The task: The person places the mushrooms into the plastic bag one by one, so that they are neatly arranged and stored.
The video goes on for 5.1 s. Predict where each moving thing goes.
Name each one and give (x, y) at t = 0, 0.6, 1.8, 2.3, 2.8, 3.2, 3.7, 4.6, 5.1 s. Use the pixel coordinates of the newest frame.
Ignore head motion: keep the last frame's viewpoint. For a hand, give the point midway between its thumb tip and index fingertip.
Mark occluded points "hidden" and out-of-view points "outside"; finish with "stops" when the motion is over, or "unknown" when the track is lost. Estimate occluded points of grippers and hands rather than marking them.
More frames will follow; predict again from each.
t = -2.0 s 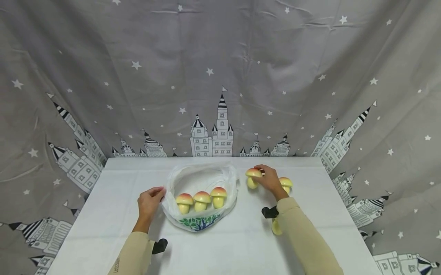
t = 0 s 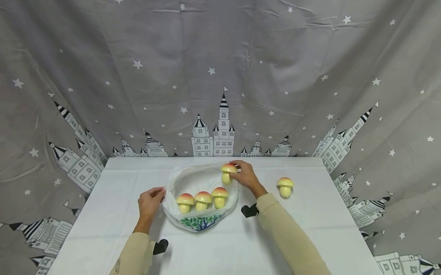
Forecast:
yellow toy mushroom with reddish cap: (228, 173) (216, 174) (196, 180) (192, 181) (191, 184) stops
right hand: (222, 168) (210, 169) (190, 176) (186, 178) (184, 180) (183, 181) (192, 178) (219, 180) (228, 183)

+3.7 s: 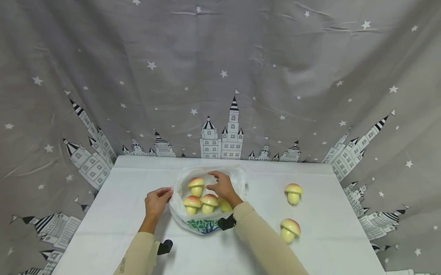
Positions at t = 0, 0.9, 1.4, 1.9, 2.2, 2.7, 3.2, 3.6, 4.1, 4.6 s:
right hand: (200, 179) (227, 183) (236, 186) (249, 190) (258, 194) (269, 202) (276, 213) (278, 219) (278, 221) (277, 217)

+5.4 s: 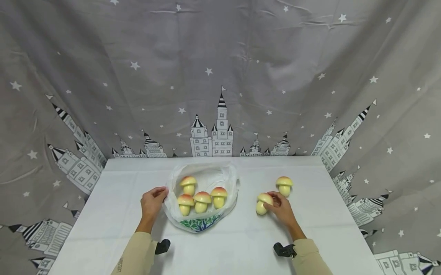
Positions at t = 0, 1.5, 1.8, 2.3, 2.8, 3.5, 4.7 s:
yellow toy mushroom with reddish cap: (263, 203) (240, 183) (235, 179) (227, 176) (218, 174) (209, 178) (202, 183)
right hand: (257, 197) (235, 177) (230, 174) (222, 172) (213, 169) (202, 173) (194, 179)

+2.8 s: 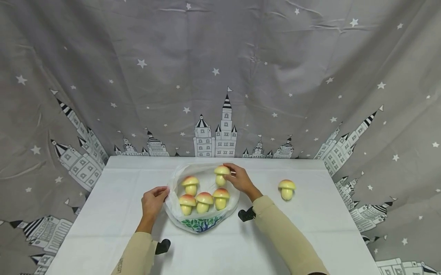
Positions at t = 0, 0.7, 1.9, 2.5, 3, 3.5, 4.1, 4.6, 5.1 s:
yellow toy mushroom with reddish cap: (222, 175) (212, 179) (204, 183) stops
right hand: (216, 169) (205, 173) (196, 179) (196, 179) (206, 176) (221, 170) (241, 169) (260, 171) (272, 175)

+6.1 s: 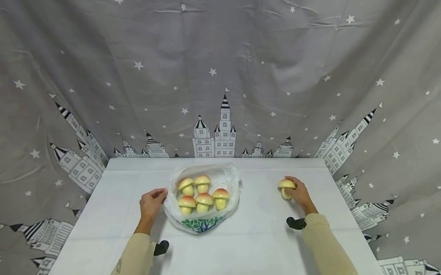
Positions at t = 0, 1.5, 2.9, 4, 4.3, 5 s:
yellow toy mushroom with reddish cap: (287, 189) (270, 187) (252, 182) (235, 176) (231, 176) (223, 176)
right hand: (277, 183) (265, 182) (246, 176) (229, 170) (225, 170) (217, 171)

